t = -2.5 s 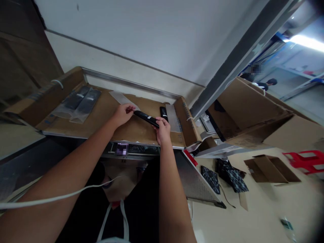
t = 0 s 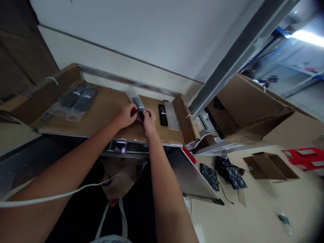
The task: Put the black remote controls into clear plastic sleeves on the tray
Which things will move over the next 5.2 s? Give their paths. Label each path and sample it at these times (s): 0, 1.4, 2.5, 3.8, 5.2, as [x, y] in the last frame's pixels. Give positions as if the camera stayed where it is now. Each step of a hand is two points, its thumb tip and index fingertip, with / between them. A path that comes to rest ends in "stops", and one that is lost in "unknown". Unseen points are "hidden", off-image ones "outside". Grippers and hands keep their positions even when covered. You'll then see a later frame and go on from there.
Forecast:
black remote control: [140, 109] [137, 111] [130, 104] [127, 106] [112, 99]
clear plastic sleeve: [135, 99] [133, 102] [130, 104] [127, 108] [117, 104]
left hand: [137, 114]/[137, 111] [135, 116]/[135, 114] [134, 117]/[135, 116] [128, 106]/[128, 103] [115, 99]/[109, 92]
right hand: [144, 110]/[144, 109] [141, 111]/[142, 111] [134, 116]/[139, 112] [128, 119]/[129, 116] [130, 118]/[132, 116]

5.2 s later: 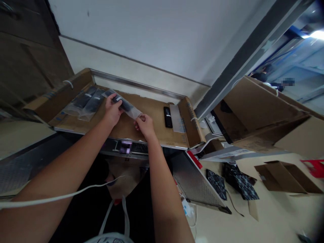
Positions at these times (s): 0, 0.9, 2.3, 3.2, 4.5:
black remote control: [119, 101] [119, 100] [110, 102] [104, 103] [104, 103]
clear plastic sleeve: [124, 105] [123, 106] [108, 105] [101, 106] [101, 106]
left hand: [122, 101]/[116, 94] [122, 102]/[117, 92] [113, 111]/[112, 103] [128, 111]/[126, 110] [129, 109]/[127, 110]
right hand: [136, 118]/[137, 117] [131, 120]/[131, 121] [146, 115]/[146, 114] [158, 117]/[161, 113] [162, 111]/[163, 112]

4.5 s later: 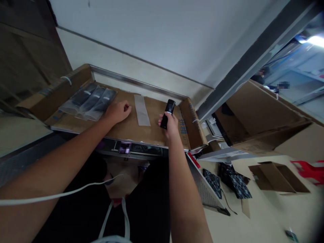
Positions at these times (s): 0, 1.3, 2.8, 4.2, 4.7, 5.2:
black remote control: [168, 114] [155, 124] [153, 127] [155, 127] [155, 128] [156, 130]
clear plastic sleeve: [142, 110] [131, 100] [133, 100] [134, 100] [136, 102] [139, 103]
left hand: [130, 109]/[128, 110] [143, 112]/[145, 112] [144, 112]/[147, 112] [145, 111]/[146, 111] [145, 113]/[147, 113] [147, 118]/[150, 117]
right hand: [164, 112]/[165, 113] [151, 121]/[151, 122] [149, 122]/[150, 114] [149, 123]/[150, 115] [150, 123]/[150, 114] [149, 119]/[155, 118]

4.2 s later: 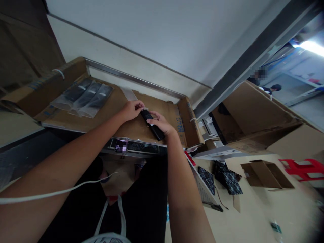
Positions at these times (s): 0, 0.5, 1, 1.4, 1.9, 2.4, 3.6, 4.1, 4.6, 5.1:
black remote control: [152, 125] [153, 125] [151, 126] [150, 122] [149, 117] [147, 116] [147, 113] [145, 109] [144, 108] [139, 103]
clear plastic sleeve: [131, 97] [134, 98] [137, 100] [143, 103] [143, 101] [145, 102] [142, 102] [141, 100] [140, 101] [139, 103]
left hand: [143, 108]/[144, 108] [142, 111]/[145, 110] [145, 116]/[148, 114] [145, 116]/[146, 116] [144, 112]/[144, 112] [143, 111]/[143, 110] [146, 115]/[146, 114] [143, 110]/[142, 108] [145, 111]/[141, 109] [145, 114]/[142, 112]
right hand: [147, 121]/[147, 112] [147, 120]/[148, 112] [146, 117]/[153, 115] [147, 114]/[154, 117] [148, 118]/[152, 112] [144, 116]/[148, 112] [155, 107]/[152, 115] [148, 115]/[150, 112] [146, 112]/[151, 112] [144, 113]/[147, 113]

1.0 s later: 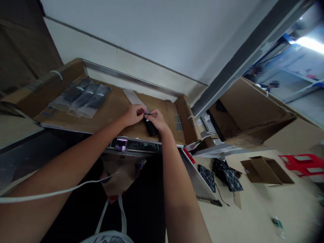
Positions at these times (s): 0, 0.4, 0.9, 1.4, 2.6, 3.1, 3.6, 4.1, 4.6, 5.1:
black remote control: [150, 124] [149, 121] [147, 116] [146, 115] [145, 112] [143, 108] [142, 107] [137, 102] [134, 103] [134, 105]
clear plastic sleeve: [135, 99] [141, 102] [141, 100] [143, 101] [140, 101] [139, 99] [138, 100] [137, 102] [134, 104] [135, 107]
left hand: [143, 114]/[146, 113] [144, 115]/[144, 115] [143, 111]/[143, 111] [142, 110]/[141, 109] [144, 114]/[144, 113] [141, 109]/[140, 107] [143, 109]/[140, 108] [143, 113]/[140, 111] [138, 108]/[135, 108] [138, 111]/[137, 112]
right hand: [144, 115]/[151, 114] [145, 113]/[153, 115] [146, 116]/[150, 111] [142, 115]/[147, 111] [153, 106]/[150, 114] [146, 113]/[148, 111] [144, 111]/[149, 111] [142, 112]/[145, 112] [141, 115]/[141, 114] [149, 122]/[148, 119]

